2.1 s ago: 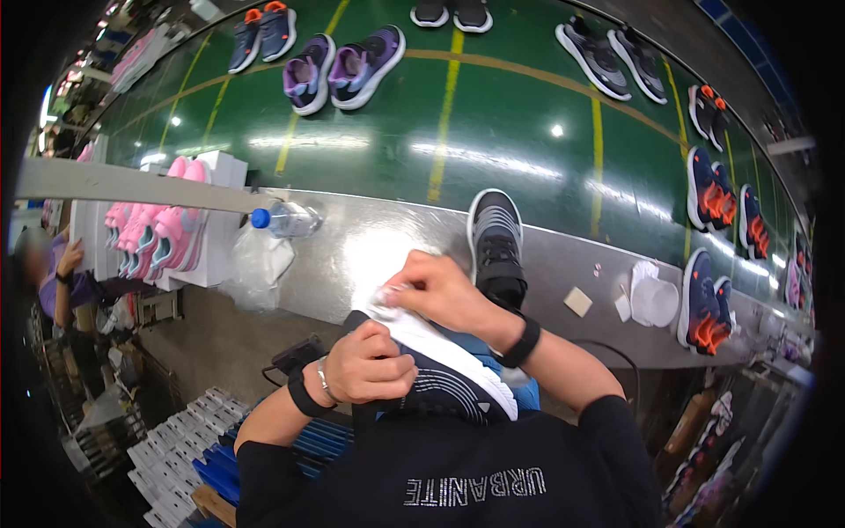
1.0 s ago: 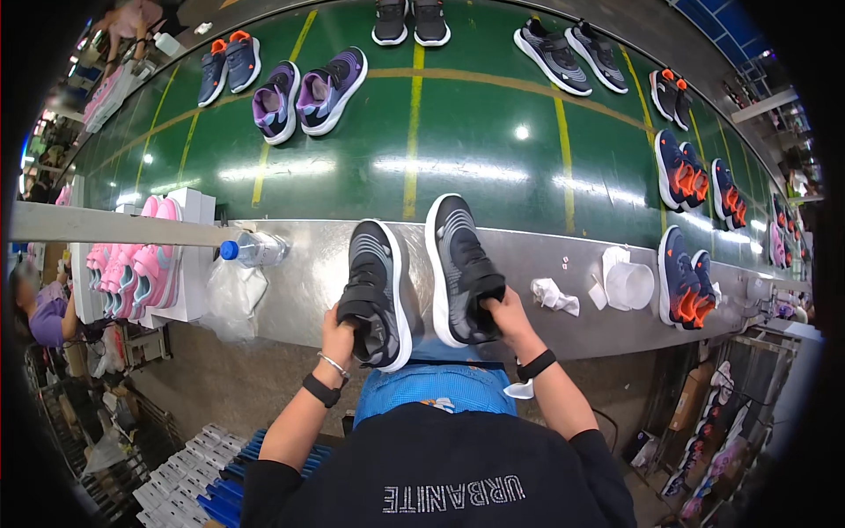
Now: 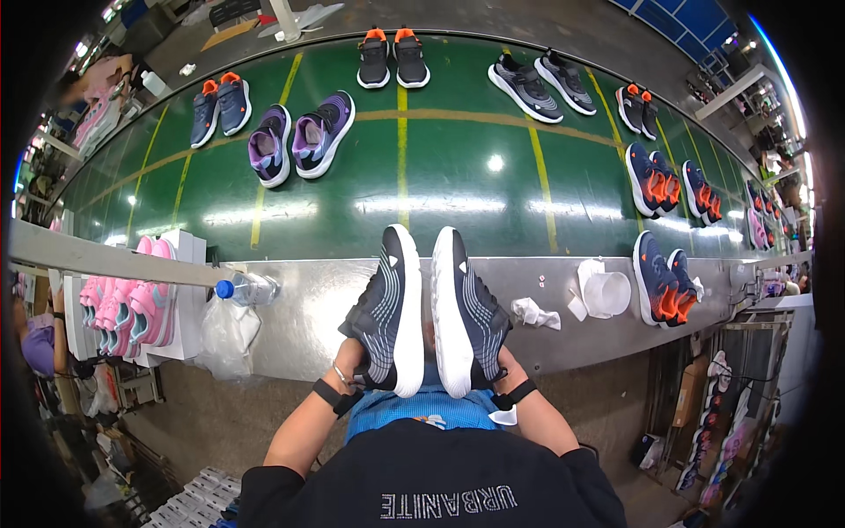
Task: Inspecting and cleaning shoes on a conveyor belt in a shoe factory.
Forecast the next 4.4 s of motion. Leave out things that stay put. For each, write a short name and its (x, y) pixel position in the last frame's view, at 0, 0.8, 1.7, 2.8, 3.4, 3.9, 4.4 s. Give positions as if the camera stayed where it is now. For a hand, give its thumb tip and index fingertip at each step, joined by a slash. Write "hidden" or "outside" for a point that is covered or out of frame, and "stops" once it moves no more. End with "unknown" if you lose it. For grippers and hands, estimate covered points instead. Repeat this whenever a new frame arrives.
black and grey sneaker with white sole: (391, 310) (356, 300) (366, 305) (369, 309) (377, 301) (386, 285) (494, 145)
black and grey sneaker with white sole: (463, 310) (444, 299) (434, 300) (438, 307) (437, 293) (436, 281) (531, 138)
purple and black sneaker with white sole: (269, 145) (269, 145) (269, 145) (269, 145) (269, 145) (269, 145) (309, 136)
left hand: (369, 323)/(384, 319) (345, 335)/(327, 295) (325, 316)/(336, 319) (350, 337)/(346, 307) (347, 298)/(373, 299) (392, 335)/(381, 318) (325, 181)/(328, 144)
right hand: (471, 327)/(454, 322) (460, 346)/(492, 287) (478, 290)/(459, 292) (453, 358)/(468, 301) (469, 304)/(451, 301) (422, 362)/(411, 337) (516, 199)/(516, 174)

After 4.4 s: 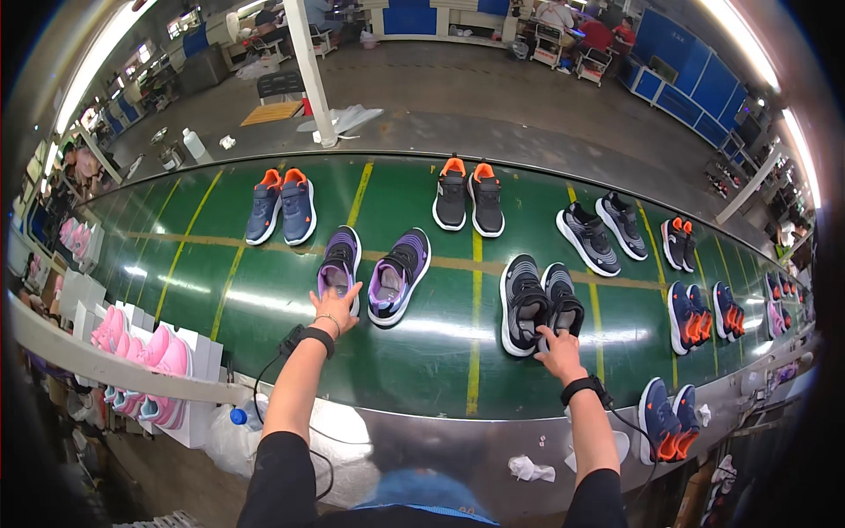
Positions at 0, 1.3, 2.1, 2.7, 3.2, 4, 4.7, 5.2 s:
black and grey sneaker with white sole: (523, 305) (514, 379) stops
black and grey sneaker with white sole: (561, 304) (553, 378) stops
purple and black sneaker with white sole: (339, 268) (358, 452) (365, 465) (369, 459) (369, 453) (360, 469) (331, 457) (345, 450)
purple and black sneaker with white sole: (399, 276) (417, 451) (429, 463) (428, 459) (429, 456) (444, 464) (420, 466) (415, 456)
left hand: (351, 315)/(358, 278) (355, 468)/(342, 443) (342, 470)/(352, 454) (353, 459)/(376, 453) (360, 459)/(381, 452) (356, 471)/(364, 450) (330, 479)/(325, 456) (330, 457)/(321, 431)
right hand: (537, 355)/(540, 329) (423, 478)/(446, 449) (453, 488)/(454, 461) (437, 472)/(426, 458) (458, 489)/(443, 480) (467, 469)/(460, 450) (454, 492)/(441, 470) (440, 465)/(449, 438)

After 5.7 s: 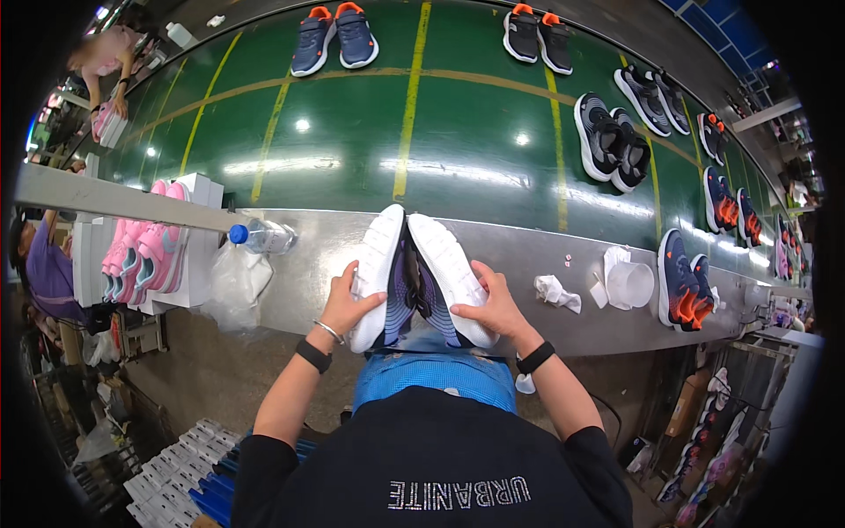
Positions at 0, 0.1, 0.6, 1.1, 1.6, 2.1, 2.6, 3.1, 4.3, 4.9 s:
purple and black sneaker with white sole: (383, 277) (384, 277) (377, 275) (371, 277) (378, 268) (366, 271) (359, 279) stops
purple and black sneaker with white sole: (449, 280) (446, 280) (445, 277) (443, 279) (440, 272) (452, 271) (448, 272) (460, 270) (457, 301) (468, 290)
crumpled white cleaning cloth: (557, 293) (557, 293) (557, 293) (557, 293) (557, 293) (557, 293) (557, 293) (557, 293) (476, 306) (507, 309)
left hand: (382, 299)/(354, 263) (388, 301)/(352, 262) (362, 259)/(361, 255) (379, 276)/(351, 250) (375, 256)/(347, 234) (340, 268)/(347, 255) (331, 279)/(320, 261) (442, 325)/(419, 307) (427, 330)/(428, 331) (458, 329)/(453, 321)
right hand: (454, 312)/(474, 264) (451, 313)/(475, 267) (472, 273)/(465, 268) (454, 277)/(444, 274) (455, 263)/(445, 267) (476, 270)/(458, 270) (471, 272)/(451, 273) (489, 290)/(498, 276) (474, 311)/(469, 305) (510, 307)/(506, 298)

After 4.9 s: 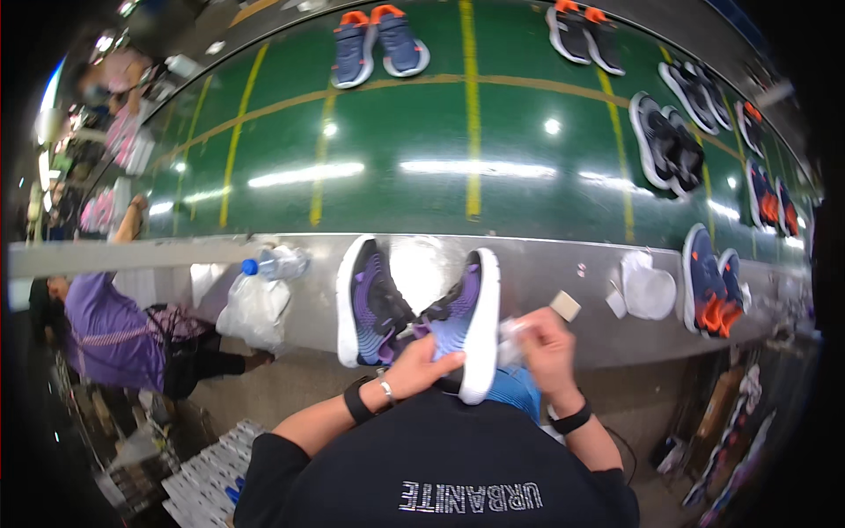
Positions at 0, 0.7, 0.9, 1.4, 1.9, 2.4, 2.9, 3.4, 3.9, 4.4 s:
purple and black sneaker with white sole: (370, 302) (371, 301) (398, 291) (500, 175) (610, 144) stops
purple and black sneaker with white sole: (466, 323) (471, 286) (467, 277) (540, 171) (653, 155) stops
navy and orange sneaker with white sole: (701, 279) (701, 279) (701, 279) (701, 279) (701, 279) (675, 266) (625, 183) (427, 285) (435, 291) (451, 283)
navy and orange sneaker with white sole: (729, 289) (729, 289) (729, 289) (729, 289) (729, 289) (715, 284) (712, 230) (500, 272) (513, 285) (517, 281)
crumpled white cleaning cloth: (512, 337) (581, 309) stops
left hand: (463, 355)/(462, 343) (381, 340)/(351, 305) (392, 323)/(379, 285) (464, 221)/(458, 181) (506, 169)/(500, 148) (397, 242)/(396, 232) (580, 309)/(599, 235) (422, 311)/(412, 283) (413, 319)/(420, 301) (430, 300)/(452, 298)
right hand: (518, 331)/(514, 322) (468, 325)/(499, 289) (480, 318)/(495, 280) (544, 212)/(557, 185) (615, 236)/(621, 213) (697, 307)/(698, 304) (666, 295)/(681, 275) (468, 332)/(476, 321) (526, 317)/(519, 298) (516, 306)/(506, 296)

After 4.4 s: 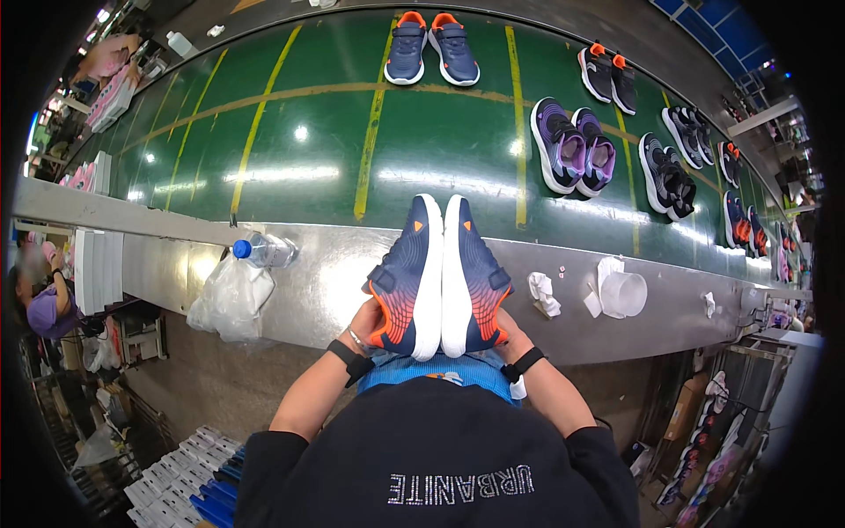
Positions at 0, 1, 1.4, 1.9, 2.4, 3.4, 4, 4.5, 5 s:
navy and orange sneaker with white sole: (408, 279) (392, 275) (387, 278) (373, 289) (385, 275) (355, 263) (366, 288) (383, 294) (386, 288)
navy and orange sneaker with white sole: (471, 277) (459, 273) (461, 278) (448, 295) (483, 308) (455, 270) (432, 274) (425, 280) (435, 274)
left hand: (388, 291)/(409, 289) (383, 288)/(395, 270) (384, 284)/(393, 265) (395, 298)/(405, 272) (361, 284)/(373, 270) (331, 302)/(333, 266) (342, 294)/(331, 267) (365, 291)/(365, 279) (359, 282)/(375, 283)
right hand: (471, 300)/(461, 292) (463, 288)/(448, 275) (462, 290)/(451, 275) (495, 286)/(498, 267) (509, 325)/(500, 304) (473, 316)/(490, 270) (465, 286)/(468, 267) (460, 292)/(453, 264) (467, 273)/(456, 259)

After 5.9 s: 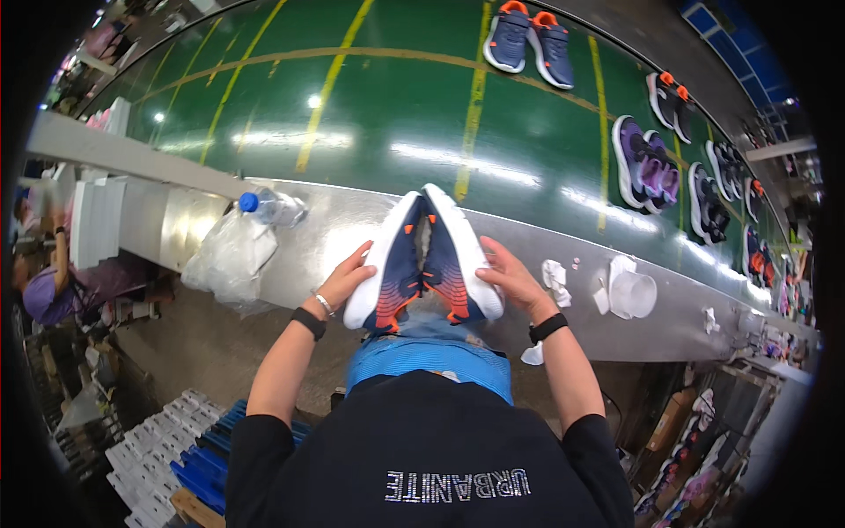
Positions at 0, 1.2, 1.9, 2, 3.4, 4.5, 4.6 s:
navy and orange sneaker with white sole: (388, 264) (376, 231) (395, 238) (394, 237) (360, 197) (345, 210) (345, 210)
navy and orange sneaker with white sole: (457, 256) (471, 228) (454, 242) stops
crumpled white cleaning cloth: (554, 281) (554, 281) (559, 281) (557, 280) (405, 248) (427, 275) (424, 277)
left hand: (374, 268)/(373, 244) (337, 215)/(361, 216) (368, 230)/(391, 225) (373, 228)/(394, 222) (360, 209)/(350, 190) (320, 201)/(336, 194) (319, 200)/(335, 193)
right hand: (479, 269)/(482, 240) (499, 237)/(488, 223) (551, 277)/(557, 266) (553, 275)/(558, 265) (398, 245)/(405, 242) (430, 262)/(433, 254) (428, 263)/(430, 255)

